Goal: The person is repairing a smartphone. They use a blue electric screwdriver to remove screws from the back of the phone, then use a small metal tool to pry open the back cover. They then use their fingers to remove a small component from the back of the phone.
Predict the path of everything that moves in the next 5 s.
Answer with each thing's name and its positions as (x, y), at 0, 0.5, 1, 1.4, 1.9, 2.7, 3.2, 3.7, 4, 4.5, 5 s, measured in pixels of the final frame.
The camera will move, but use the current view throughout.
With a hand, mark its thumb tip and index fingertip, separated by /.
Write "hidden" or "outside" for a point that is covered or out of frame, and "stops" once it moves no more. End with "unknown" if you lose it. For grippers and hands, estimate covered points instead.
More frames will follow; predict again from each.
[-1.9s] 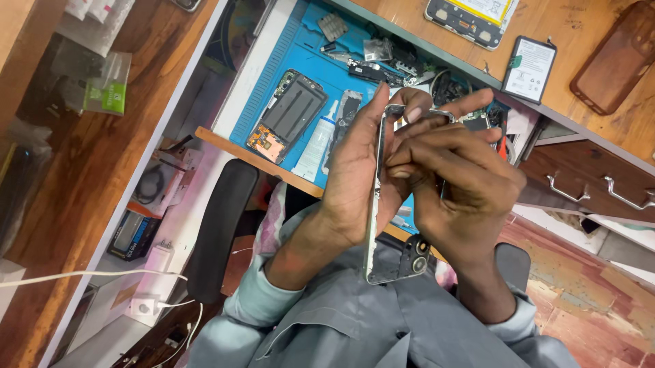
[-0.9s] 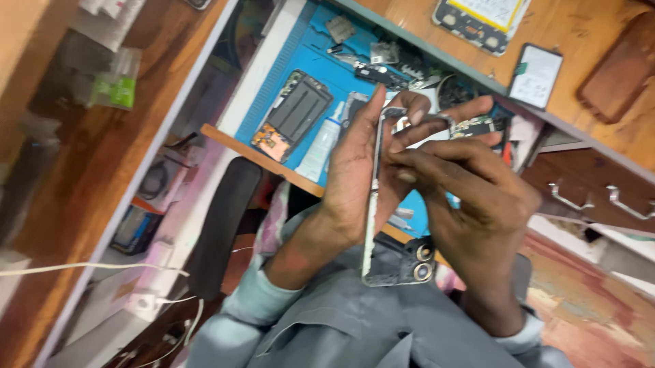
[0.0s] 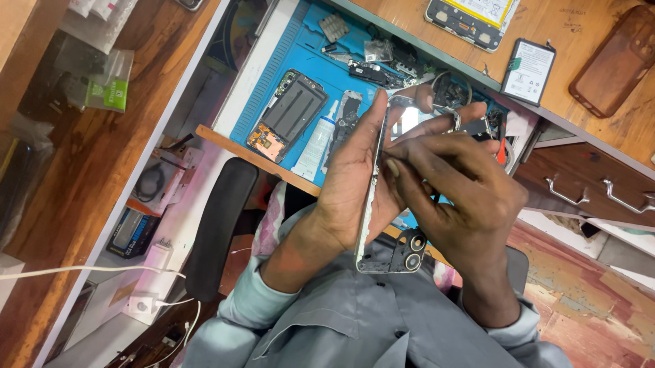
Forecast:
hollow phone frame with camera lenses: (407, 186) (403, 193) (407, 197) (409, 201) (412, 201) (405, 202) (404, 205) (402, 209) (405, 201) (404, 202) (403, 206)
left hand: (369, 90)/(430, 107) (368, 95)/(435, 111) (372, 99)/(425, 132) (379, 101)/(471, 128) (381, 96)/(420, 136) (376, 104)/(413, 128) (383, 112)/(418, 128) (380, 112)/(414, 130) (376, 99)/(409, 135) (372, 99)/(413, 135) (373, 107)/(407, 128)
right hand: (395, 160)/(406, 145) (388, 184)/(392, 164) (392, 185)/(396, 164) (393, 195)/(396, 174) (399, 186)/(404, 167) (400, 181)/(402, 164) (412, 176)/(394, 163) (411, 177)/(391, 167) (416, 178)/(408, 159) (402, 177)/(401, 162) (406, 184)/(393, 172)

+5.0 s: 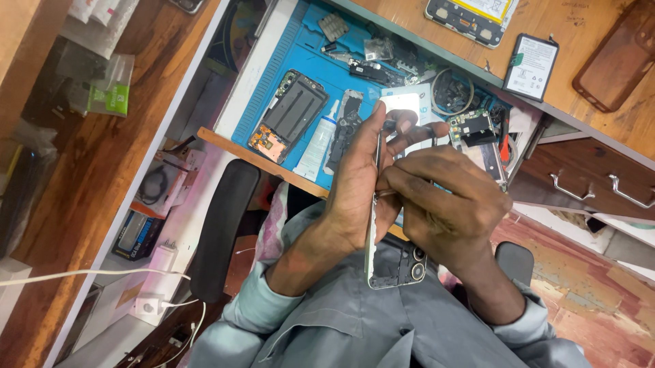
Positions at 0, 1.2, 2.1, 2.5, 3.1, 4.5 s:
hollow phone frame with camera lenses: (403, 204) (390, 170) (390, 160) (382, 161) (383, 164) (368, 155)
left hand: (371, 106)/(405, 126) (372, 112)/(406, 116) (370, 117)/(407, 124) (340, 127)/(377, 135) (345, 137)/(376, 144) (293, 83)/(332, 105)
right hand: (406, 182)/(391, 170) (380, 192)/(370, 182) (380, 191)/(373, 174) (370, 188)/(364, 177) (372, 194)/(374, 176) (547, 178)/(562, 163)

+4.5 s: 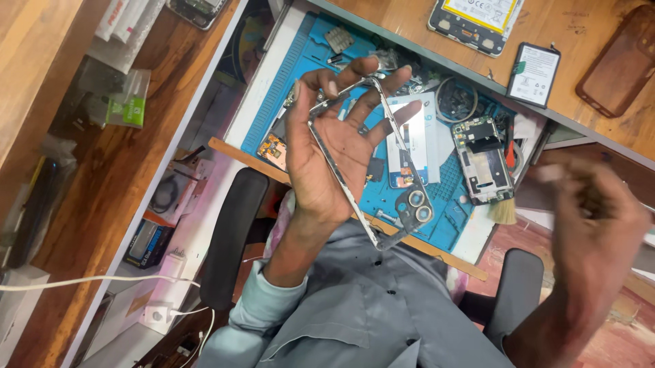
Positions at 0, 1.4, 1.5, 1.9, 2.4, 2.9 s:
hollow phone frame with camera lenses: (368, 158) (386, 153) (390, 154) (403, 169) (401, 165) (409, 166)
left hand: (297, 91)/(334, 111) (338, 129)/(398, 94) (346, 134)/(403, 96) (370, 139)/(425, 112) (364, 148)/(401, 99) (238, 179)/(231, 185)
right hand: (546, 181)/(561, 166) (375, 187)/(373, 173) (378, 187)/(376, 173) (388, 189)/(388, 179) (393, 192)/(394, 177) (387, 173)/(399, 165)

